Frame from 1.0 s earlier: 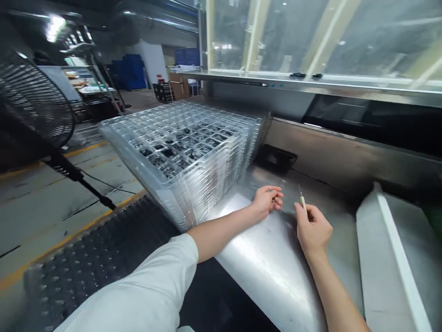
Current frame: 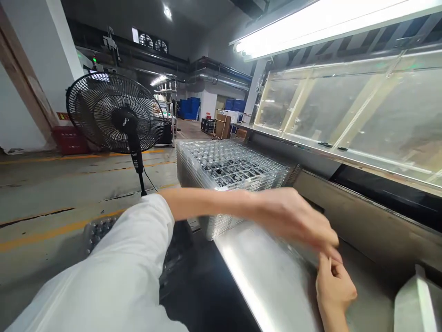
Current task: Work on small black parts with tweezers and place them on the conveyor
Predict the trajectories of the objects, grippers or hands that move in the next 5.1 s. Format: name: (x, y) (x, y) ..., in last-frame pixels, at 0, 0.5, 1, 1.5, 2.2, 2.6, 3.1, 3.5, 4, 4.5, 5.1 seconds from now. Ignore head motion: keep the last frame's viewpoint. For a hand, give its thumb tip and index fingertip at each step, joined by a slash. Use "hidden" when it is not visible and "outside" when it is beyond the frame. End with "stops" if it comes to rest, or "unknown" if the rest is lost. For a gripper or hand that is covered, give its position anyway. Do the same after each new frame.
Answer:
cream-handled pointed tool (tweezers): (329, 252) (330, 253) (326, 251) (324, 251) (321, 250) (320, 249) stops
left hand: (327, 257)/(308, 236) (257, 154)/(257, 153) (251, 158)/(257, 158) (250, 158)/(258, 157) (258, 160)/(260, 161) (265, 162)/(259, 161) (267, 161)/(259, 161) (266, 161)/(261, 161) (269, 161)/(258, 161) (270, 161)/(259, 160) (267, 156)/(256, 156)
right hand: (321, 254)/(319, 262) (321, 254)/(321, 263) (319, 253)/(318, 262) (319, 252)/(316, 261) (316, 252)/(314, 260) stops

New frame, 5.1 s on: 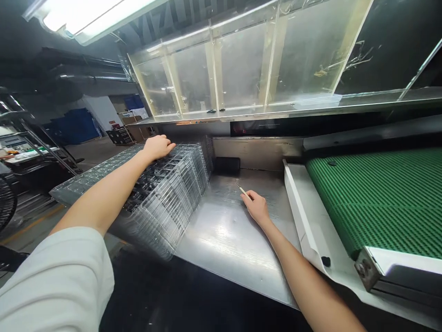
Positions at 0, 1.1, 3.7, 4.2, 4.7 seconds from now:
oblong black plastic part: hidden outside (420, 219) (416, 219) (259, 202)
left hand: (175, 144)/(168, 149) (337, 161)/(326, 157) outside/(434, 227) outside/(421, 226) (255, 205)/(249, 203)

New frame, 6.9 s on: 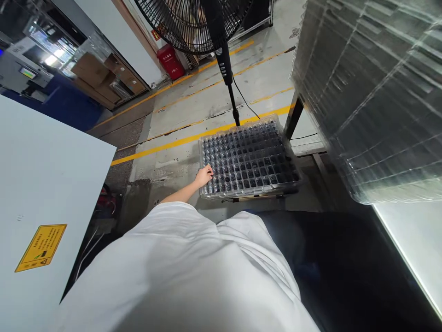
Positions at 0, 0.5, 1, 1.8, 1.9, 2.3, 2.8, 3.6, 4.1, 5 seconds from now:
left hand: (210, 175)/(213, 171) (208, 182)/(211, 178) (288, 216)/(295, 225) unknown

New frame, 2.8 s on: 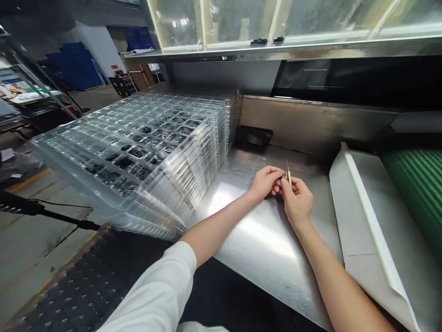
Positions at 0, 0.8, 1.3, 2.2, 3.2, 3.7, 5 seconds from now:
cream-handled pointed tool (tweezers): (289, 174) (291, 175) (288, 172) (286, 173) (279, 175) stops
small black plastic part: (283, 176) (279, 181) (280, 178) (279, 178) (271, 165) stops
left hand: (281, 173)/(281, 175) (280, 179)/(284, 178) (283, 180)/(285, 177) (282, 179)/(282, 176) (272, 168)/(274, 163) stops

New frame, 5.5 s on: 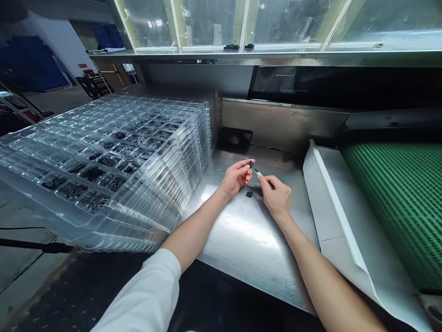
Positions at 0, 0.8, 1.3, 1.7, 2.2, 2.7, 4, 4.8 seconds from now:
cream-handled pointed tool (tweezers): (259, 173) (260, 174) (264, 173) (267, 174) (268, 173) (268, 172) (264, 174) (264, 172)
small black plastic part: (251, 165) (251, 165) (260, 174) hidden hidden hidden hidden hidden
small black plastic part: (249, 194) (249, 194) (249, 194) (249, 194) (249, 194) hidden hidden (256, 179)
left hand: (253, 167)/(254, 162) (253, 167)/(255, 163) (261, 176)/(264, 174) (258, 175)/(254, 176) (253, 180)/(248, 187) (259, 195)/(251, 194) (259, 180)/(249, 186) (257, 172)/(254, 180)

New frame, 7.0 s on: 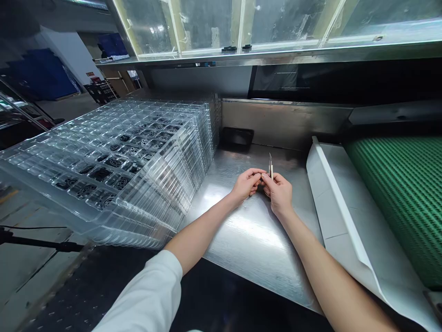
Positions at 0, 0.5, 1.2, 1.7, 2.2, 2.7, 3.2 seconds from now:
cream-handled pointed tool (tweezers): (271, 169) (270, 168) (270, 170) (267, 169) (258, 173) stops
small black plastic part: (260, 179) (259, 182) (260, 178) (256, 172) (249, 165) stops
left hand: (265, 173)/(265, 173) (263, 172)/(265, 174) (264, 171)/(265, 172) (260, 169)/(263, 169) (250, 162)/(254, 161) stops
right hand: (262, 173)/(265, 177) (261, 173)/(264, 179) (262, 173)/(263, 180) (270, 171)/(262, 180) (260, 174)/(259, 184) (259, 174)/(261, 187) (259, 174)/(261, 187)

